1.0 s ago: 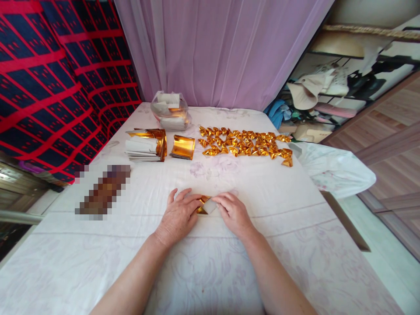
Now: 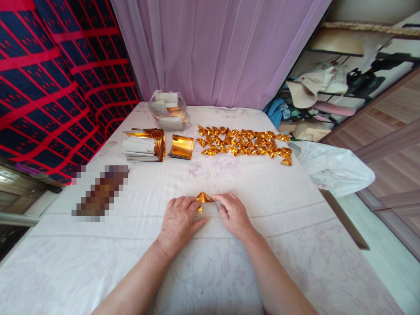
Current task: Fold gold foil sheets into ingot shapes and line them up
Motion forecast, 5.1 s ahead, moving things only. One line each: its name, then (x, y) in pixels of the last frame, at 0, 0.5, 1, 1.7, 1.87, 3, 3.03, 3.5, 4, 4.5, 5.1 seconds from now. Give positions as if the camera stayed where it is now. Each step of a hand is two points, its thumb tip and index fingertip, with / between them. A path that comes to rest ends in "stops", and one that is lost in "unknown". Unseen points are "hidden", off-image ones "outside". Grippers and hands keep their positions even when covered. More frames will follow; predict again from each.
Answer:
gold foil paper piece: (205, 204) (204, 205) (202, 205) (202, 206) (202, 205) (197, 204) stops
left hand: (203, 217)/(201, 207) (197, 208)/(198, 205) (200, 216)/(197, 205) (200, 215)/(197, 205) (199, 215)/(197, 205) (194, 215)/(195, 216) (194, 215)/(195, 215) (194, 214)/(199, 211) (195, 216)/(202, 212) stops
right hand: (223, 206)/(210, 198) (219, 210)/(207, 203) (213, 213)/(204, 207) (215, 212)/(204, 206) (212, 212)/(204, 207) (206, 212)/(203, 212) (206, 212)/(203, 212) (205, 211)/(203, 212) (209, 213)/(203, 211) (206, 213)/(203, 211) (204, 212)/(202, 211)

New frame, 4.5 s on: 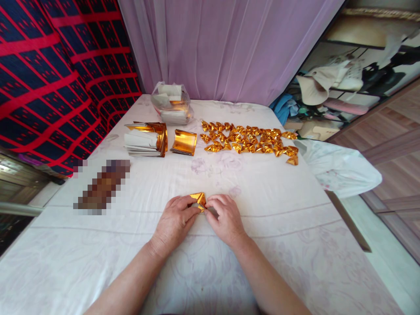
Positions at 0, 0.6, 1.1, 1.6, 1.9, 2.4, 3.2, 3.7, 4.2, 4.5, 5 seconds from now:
left hand: (196, 212)/(203, 210) (197, 212)/(203, 211) (195, 212)/(200, 211) (198, 214)/(201, 212) (200, 210)/(198, 212) (195, 212)/(199, 210) (188, 214)/(199, 207) (183, 217)/(197, 205) (181, 205)/(191, 202) (184, 208)/(194, 204) (189, 214)/(193, 203)

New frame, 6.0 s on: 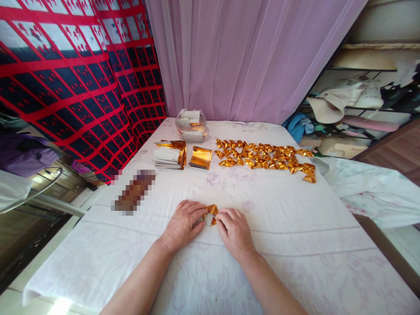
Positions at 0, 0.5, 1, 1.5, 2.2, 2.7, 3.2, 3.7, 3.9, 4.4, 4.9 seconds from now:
left hand: (202, 222)/(210, 212) (202, 223)/(209, 213) (205, 222)/(209, 214) (206, 227)/(211, 214) (207, 218)/(211, 216) (205, 212)/(204, 213) stops
right hand: (218, 219)/(215, 221) (217, 225)/(213, 221) (216, 225)/(212, 221) (216, 222)/(214, 221) (220, 218)/(215, 216) (221, 213)/(220, 217) (222, 211)/(221, 216) (222, 211)/(222, 216) (216, 218)/(213, 204) (218, 226)/(213, 207) (211, 229)/(208, 208)

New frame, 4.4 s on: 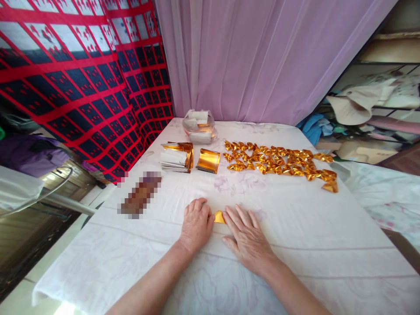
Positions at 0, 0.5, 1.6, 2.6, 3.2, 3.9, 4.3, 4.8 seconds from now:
left hand: (211, 216)/(211, 216) (212, 216)/(210, 217) (218, 240)/(222, 221) (220, 240)/(222, 220) (223, 217)/(222, 217) (220, 232)/(224, 217) (213, 238)/(218, 222) (221, 225)/(220, 226)
right hand: (227, 235)/(221, 213) (219, 237)/(215, 214) (228, 240)/(222, 217) (232, 248)/(224, 225) (231, 221)/(227, 221) (233, 226)/(227, 219) stops

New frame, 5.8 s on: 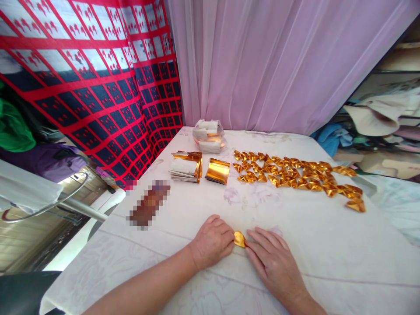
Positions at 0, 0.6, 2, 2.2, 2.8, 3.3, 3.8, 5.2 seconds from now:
gold foil paper piece: (239, 239) (241, 234) (247, 231) stops
left hand: (234, 242)/(233, 240) (235, 233)/(232, 237) (239, 232)/(238, 233) (240, 232)/(236, 231) (238, 234)/(232, 234) (236, 230)/(233, 232) stops
right hand: (249, 248)/(243, 242) (251, 240)/(244, 235) (257, 232)/(249, 227) (256, 232)/(248, 225) (254, 237)/(250, 229) (254, 234)/(252, 235) (256, 232)/(253, 239) (256, 231)/(256, 242)

